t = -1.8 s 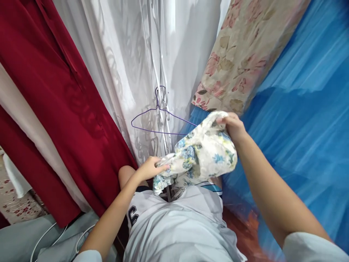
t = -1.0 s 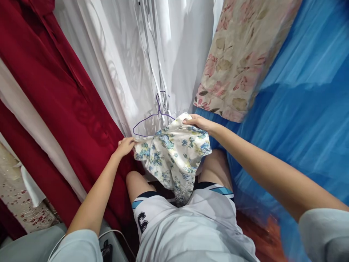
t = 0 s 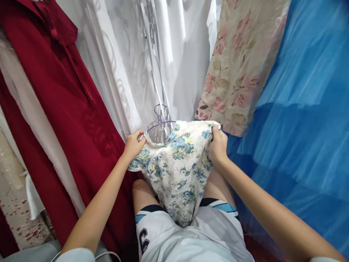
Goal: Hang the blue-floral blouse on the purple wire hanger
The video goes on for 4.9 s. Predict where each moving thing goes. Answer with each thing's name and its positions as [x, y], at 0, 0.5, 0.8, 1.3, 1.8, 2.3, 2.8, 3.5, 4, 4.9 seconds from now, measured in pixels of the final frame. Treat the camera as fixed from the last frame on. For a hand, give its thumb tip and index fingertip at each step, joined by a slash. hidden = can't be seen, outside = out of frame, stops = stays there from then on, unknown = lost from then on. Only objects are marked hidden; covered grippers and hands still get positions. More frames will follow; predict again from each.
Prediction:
white blouse with blue flowers: [177, 164] [171, 158] [162, 173] [139, 211] [168, 166] [178, 175] [173, 170] [181, 164] [175, 165] [181, 166]
purple wire hanger: [164, 130] [150, 121] [151, 132] [154, 164] [170, 124] [173, 135] stops
left hand: [144, 137]/[145, 135] [138, 132]/[139, 133] unknown
right hand: [213, 126]/[209, 135] [185, 122]/[178, 125] [168, 180]/[157, 155] [184, 181]/[180, 153] [194, 141]/[191, 120] [192, 164]/[188, 144] [174, 186]/[175, 190] [184, 186]/[187, 196] [175, 133]/[174, 140] [172, 151]/[177, 157]

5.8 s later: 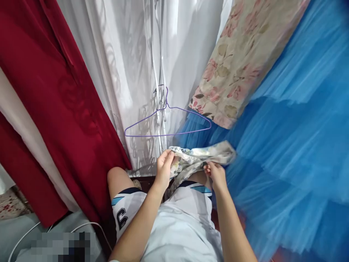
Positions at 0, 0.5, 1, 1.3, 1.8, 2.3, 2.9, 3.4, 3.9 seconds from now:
white blouse with blue flowers: [191, 162] [178, 184] [169, 175] [153, 155] [157, 159] [164, 154] [171, 151] [165, 152] [168, 144]
purple wire hanger: [167, 120] [167, 120] [167, 120] [167, 120] [167, 120] [167, 120] [167, 120] [167, 120] [173, 95]
left hand: [174, 153]/[176, 155] [174, 158]/[176, 147] [137, 171]/[133, 174] [123, 128]/[127, 128] [140, 122]/[137, 128] [147, 120]/[142, 127] [135, 122]/[137, 126] [121, 129]/[124, 131] [122, 110]/[118, 99]
right hand: [207, 160]/[209, 164] [191, 157]/[170, 169] [187, 160]/[190, 163] [176, 135]/[172, 131] [179, 142]/[176, 144] [197, 129]/[205, 114] [196, 121]/[192, 125] [197, 128]/[190, 128] [213, 117]/[210, 121]

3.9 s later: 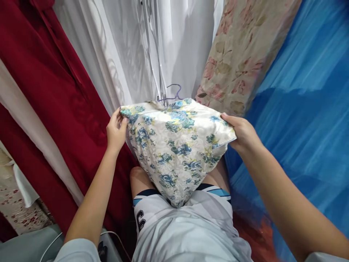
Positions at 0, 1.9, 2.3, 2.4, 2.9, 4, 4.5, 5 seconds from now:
white blouse with blue flowers: [176, 147] hidden [163, 161] [163, 161] [162, 157] [168, 156] [162, 155] [174, 173]
purple wire hanger: [176, 100] [164, 126] stops
right hand: [219, 116]/[215, 120] [185, 189]/[176, 195] [181, 177]/[183, 180] [179, 178]/[180, 185] [178, 186]/[182, 196] [165, 134]/[168, 141] [164, 146]/[167, 151] [167, 172]/[168, 168]

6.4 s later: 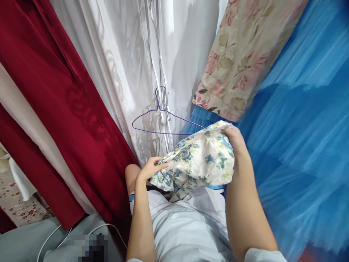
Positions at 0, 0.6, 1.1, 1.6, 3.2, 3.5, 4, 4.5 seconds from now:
white blouse with blue flowers: [196, 160] [174, 154] [170, 150] [172, 153] [173, 144] [170, 147] [171, 153] [172, 152]
purple wire hanger: [162, 121] [162, 121] [162, 121] [162, 121] [185, 103] [172, 110] stops
left hand: [170, 166]/[169, 165] [146, 150]/[147, 153] [129, 121]/[132, 119] [141, 114]/[140, 120] [132, 122]/[144, 122] [152, 151]/[147, 147] [151, 170]/[150, 163] [151, 169]/[136, 165]

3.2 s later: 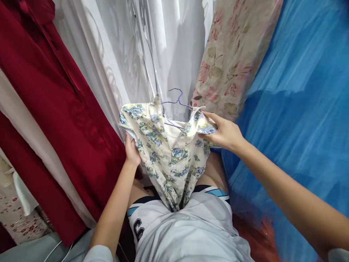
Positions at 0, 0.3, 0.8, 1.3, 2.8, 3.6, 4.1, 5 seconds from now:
white blouse with blue flowers: [170, 151] [168, 154] [170, 160] [171, 159] [170, 153] [172, 158] [169, 154] [176, 151]
purple wire hanger: [178, 113] [166, 120] [165, 127] stops
left hand: [130, 132]/[142, 131] [151, 159]/[146, 155] [151, 179]/[150, 171] [150, 177]/[135, 174] [187, 183]/[182, 181] [166, 131]/[167, 135] [134, 112]/[138, 118] [141, 141]/[127, 140]
right hand: [200, 134]/[201, 114] [194, 133]/[190, 113] [182, 169]/[183, 177] [173, 174]/[178, 183] [176, 132]/[175, 138] [169, 138]/[172, 145] [167, 143]/[170, 149] [171, 161]/[174, 165]

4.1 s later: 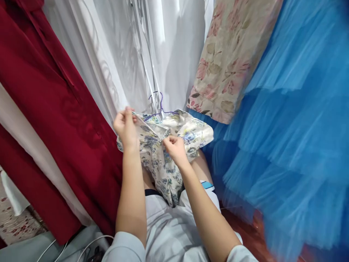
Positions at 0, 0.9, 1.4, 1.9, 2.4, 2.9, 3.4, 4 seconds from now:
white blouse with blue flowers: [166, 151] [172, 148] [175, 149] [177, 158] [182, 145] [193, 163] [176, 172] [161, 175]
left hand: [130, 108]/[134, 114] [137, 138]/[123, 137] [137, 138]/[138, 137] [162, 142]/[166, 141] [190, 161]/[191, 156] [175, 156]/[175, 145] [166, 159]/[163, 165] [127, 160]/[124, 162]
right hand: [164, 140]/[167, 146] [167, 159]/[171, 163] [169, 161]/[171, 165] [173, 143]/[163, 145] [179, 148]/[179, 153] [187, 149]/[191, 155] [183, 144]/[184, 150] [184, 157]/[180, 144]

